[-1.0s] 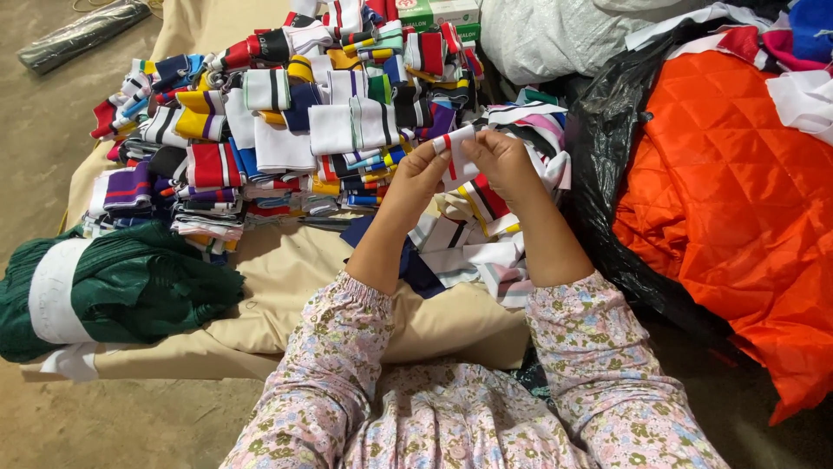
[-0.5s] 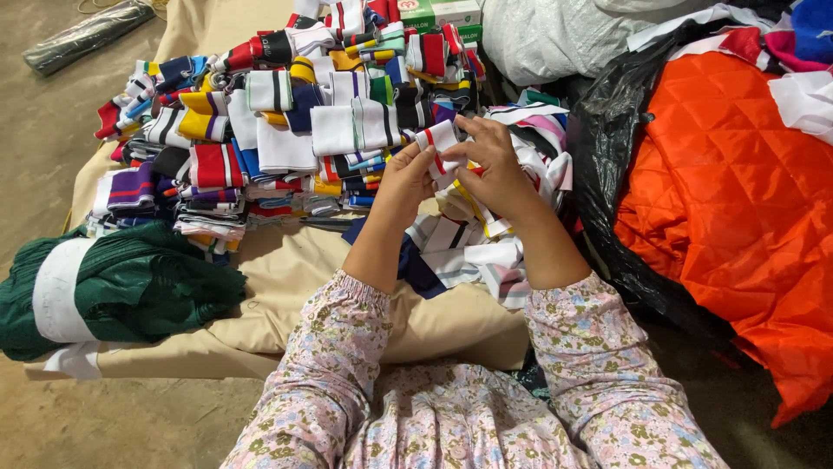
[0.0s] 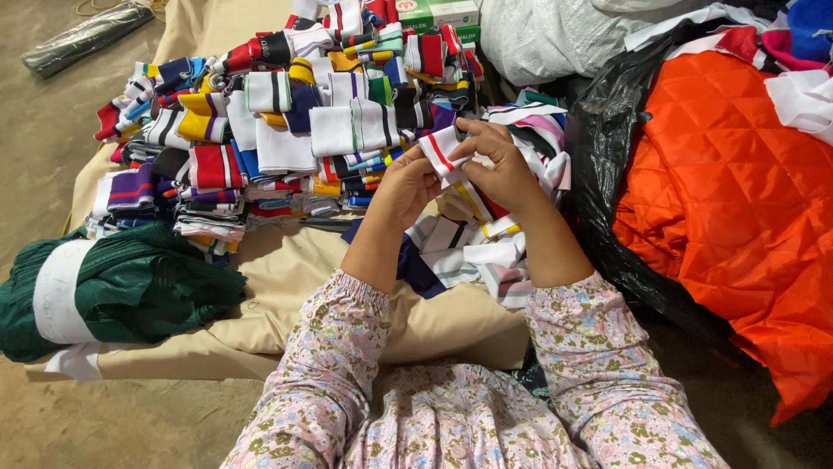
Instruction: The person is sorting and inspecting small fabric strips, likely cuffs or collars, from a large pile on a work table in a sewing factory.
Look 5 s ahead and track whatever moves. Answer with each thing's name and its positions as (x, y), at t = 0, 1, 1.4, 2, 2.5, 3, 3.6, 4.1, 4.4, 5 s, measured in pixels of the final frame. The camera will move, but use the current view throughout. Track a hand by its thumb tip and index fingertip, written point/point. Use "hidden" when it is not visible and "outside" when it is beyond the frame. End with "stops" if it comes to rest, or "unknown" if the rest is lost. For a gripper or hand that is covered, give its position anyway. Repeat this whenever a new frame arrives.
white cuff with thin red and purple stripes: (442, 155) (450, 152) (386, 116) (333, 93) stops
red, black and white striped fabric strip: (489, 203) (489, 203) (489, 203) (489, 203) (466, 168) (476, 153) (438, 185) (445, 192) (434, 197) (489, 182)
left hand: (440, 164)/(445, 139) (446, 161)/(450, 154) (380, 107)/(381, 110) (324, 77)/(317, 75) (418, 126)/(424, 109) (440, 154)/(451, 147) (436, 154)/(439, 153) (431, 150)/(447, 143) (418, 155)/(427, 150) (486, 217)/(494, 211)
right hand: (463, 166)/(452, 160) (456, 157)/(456, 151) (465, 149)/(461, 138) (466, 140)/(462, 133) (458, 179)/(468, 160) (480, 123)/(479, 149) (445, 224)/(440, 224) (465, 149)/(463, 126) (476, 160)/(470, 160) (472, 146)/(472, 114)

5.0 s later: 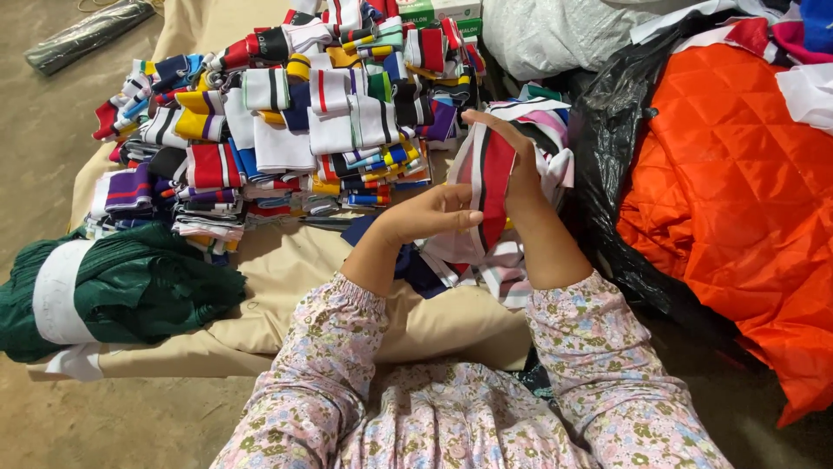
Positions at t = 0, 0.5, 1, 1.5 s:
red, black and white striped fabric strip: (485, 185) (449, 206) (455, 209) (450, 203)
left hand: (483, 219)/(491, 213) (421, 137)/(451, 161) (414, 147)/(434, 172) (447, 159)/(461, 136)
right hand: (470, 146)/(469, 113) (447, 170)/(447, 143) (449, 162)/(446, 155) (464, 142)/(463, 146)

